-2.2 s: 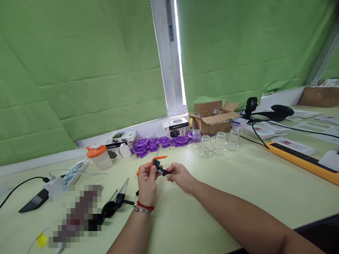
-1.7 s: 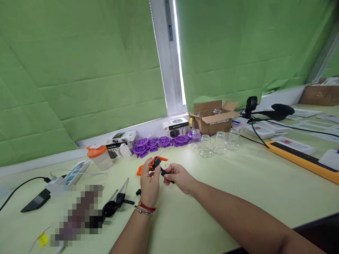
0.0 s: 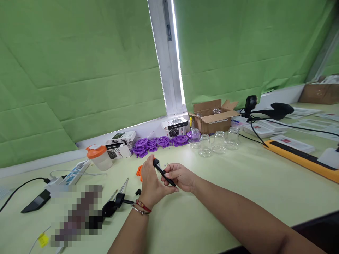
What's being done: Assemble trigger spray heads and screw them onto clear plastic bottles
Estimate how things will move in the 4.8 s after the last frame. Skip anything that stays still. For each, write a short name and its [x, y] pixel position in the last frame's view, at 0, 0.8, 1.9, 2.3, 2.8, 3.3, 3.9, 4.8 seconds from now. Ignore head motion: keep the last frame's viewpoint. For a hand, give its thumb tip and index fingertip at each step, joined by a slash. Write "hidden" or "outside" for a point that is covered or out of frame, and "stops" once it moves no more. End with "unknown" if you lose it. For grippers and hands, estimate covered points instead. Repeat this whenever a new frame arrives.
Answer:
black spray head with orange trigger: [157, 164] [159, 166] [157, 170] [154, 169] [155, 170] [154, 172] [156, 174] [158, 176]
left hand: [173, 184]/[154, 155] [172, 184]/[158, 158] [170, 178]/[153, 159] [166, 177]/[151, 160] [167, 178]/[152, 161] [164, 179]/[155, 165] [165, 182]/[157, 167] [166, 185]/[160, 170]
right hand: [165, 176]/[168, 173] [167, 177]/[166, 173] [173, 163]/[172, 160] [168, 170]/[167, 168] [170, 169]/[169, 171] [163, 173]/[162, 176] [165, 176]/[160, 180] [164, 178]/[161, 182]

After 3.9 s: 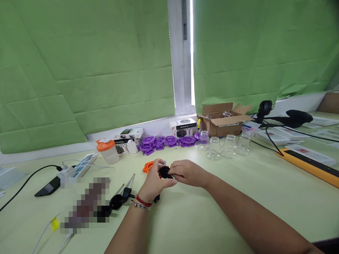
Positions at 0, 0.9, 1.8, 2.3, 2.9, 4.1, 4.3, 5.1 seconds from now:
black spray head with orange trigger: [165, 172] [167, 174] [166, 173] [163, 170] [160, 167] [160, 167] [160, 167] [160, 158]
left hand: [175, 181]/[166, 165] [175, 184]/[169, 169] [173, 183]/[167, 169] [169, 176]/[162, 165] [170, 175]/[160, 164] [170, 176]/[160, 164] [171, 176]/[160, 164] [160, 163]/[155, 153]
right hand: [174, 174]/[169, 178] [174, 177]/[170, 180] [171, 177]/[171, 177] [173, 177]/[171, 175] [172, 181]/[170, 174] [172, 181]/[167, 169] [174, 178]/[170, 171] [171, 169]/[170, 171]

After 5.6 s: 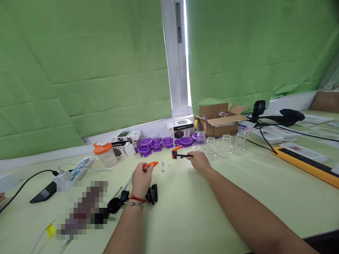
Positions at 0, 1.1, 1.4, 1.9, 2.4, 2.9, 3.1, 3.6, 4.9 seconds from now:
black spray head body with dip tube: [124, 196] [124, 196] [124, 196] [123, 198] [120, 201] [120, 175] [134, 165] [159, 166] [161, 168]
orange trigger lever: [153, 164] [153, 164] [153, 164] [153, 164] [147, 167] [155, 159] [176, 148] [182, 158] [170, 161]
left hand: [153, 165]/[149, 165] [143, 181]/[145, 182] [141, 175]/[143, 176] [127, 184]/[124, 188] [128, 198]/[124, 190] [120, 173]/[119, 178] [132, 164]/[133, 163] [154, 168]/[157, 166] [160, 169]/[163, 166]
right hand: [188, 158]/[186, 158] [168, 176]/[165, 173] [161, 188]/[155, 184] [160, 186]/[155, 183] [155, 170]/[152, 171] [163, 162]/[163, 162] [180, 154]/[177, 154] [185, 157]/[183, 157] [180, 162]/[180, 165]

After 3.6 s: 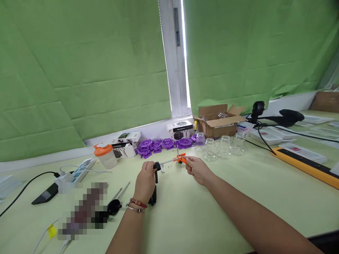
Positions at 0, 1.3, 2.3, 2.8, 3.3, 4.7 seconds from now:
black spray head body with dip tube: [157, 167] [159, 169] [168, 172] [148, 165] [143, 167] [145, 167]
orange trigger lever: [181, 159] [169, 162] [167, 168] [154, 159] [150, 160] [152, 161]
left hand: [153, 169]/[156, 167] [159, 170]/[161, 167] [168, 173]/[167, 163] [145, 162]/[146, 161] [140, 164]/[141, 164] [141, 165]/[143, 164]
right hand: [184, 158]/[182, 159] [178, 163]/[178, 166] [175, 168]/[173, 170] [175, 172]/[174, 168] [165, 175]/[165, 176] [163, 178]/[163, 177]

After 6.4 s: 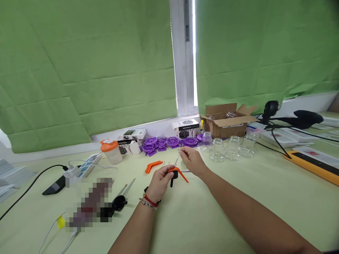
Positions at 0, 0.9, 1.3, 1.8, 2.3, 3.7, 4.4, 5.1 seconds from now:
black spray head body with dip tube: [174, 174] [176, 176] [176, 177] [169, 172] [169, 172] [150, 161] [158, 163] [159, 164]
orange trigger lever: [180, 172] [181, 174] [181, 175] [166, 168] hidden [149, 153] [158, 156] [160, 156]
black plastic nozzle piece: hidden hidden hidden hidden hidden [165, 183] [175, 165] [175, 166]
left hand: [175, 173]/[176, 167] [177, 175]/[178, 165] [175, 175]/[174, 164] [171, 169]/[168, 161] [165, 165]/[167, 166] [147, 161]/[149, 159] [155, 163]/[159, 161] [157, 164]/[160, 161]
right hand: [181, 152]/[181, 157] [176, 158]/[175, 162] [177, 158]/[177, 163] [171, 175]/[165, 169] [171, 171]/[164, 168] [168, 185]/[169, 185] [177, 167]/[173, 167] [177, 167]/[173, 167]

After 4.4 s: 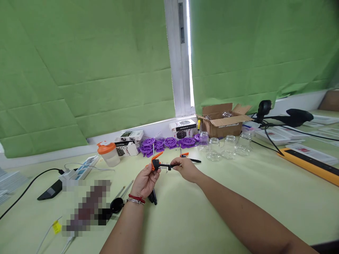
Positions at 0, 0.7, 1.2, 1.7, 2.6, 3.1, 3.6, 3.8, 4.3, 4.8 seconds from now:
black plastic nozzle piece: [173, 166] [172, 166] [173, 165] [172, 165] [173, 167] [173, 167] [171, 169] [168, 170] [170, 173] [170, 178]
left hand: [153, 164]/[156, 162] [154, 165]/[158, 162] [154, 165]/[158, 162] [155, 165]/[158, 162] [157, 165]/[159, 163] [158, 166]/[161, 164] [155, 163]/[154, 161] [153, 162]/[152, 164] [173, 179]/[157, 155] [173, 184]/[158, 155]
right hand: [174, 168]/[171, 167] [175, 168]/[171, 167] [175, 166]/[171, 167] [175, 167]/[171, 166] [175, 167]/[172, 167] [174, 169]/[173, 167] [170, 171]/[171, 169] [167, 173]/[170, 171] stops

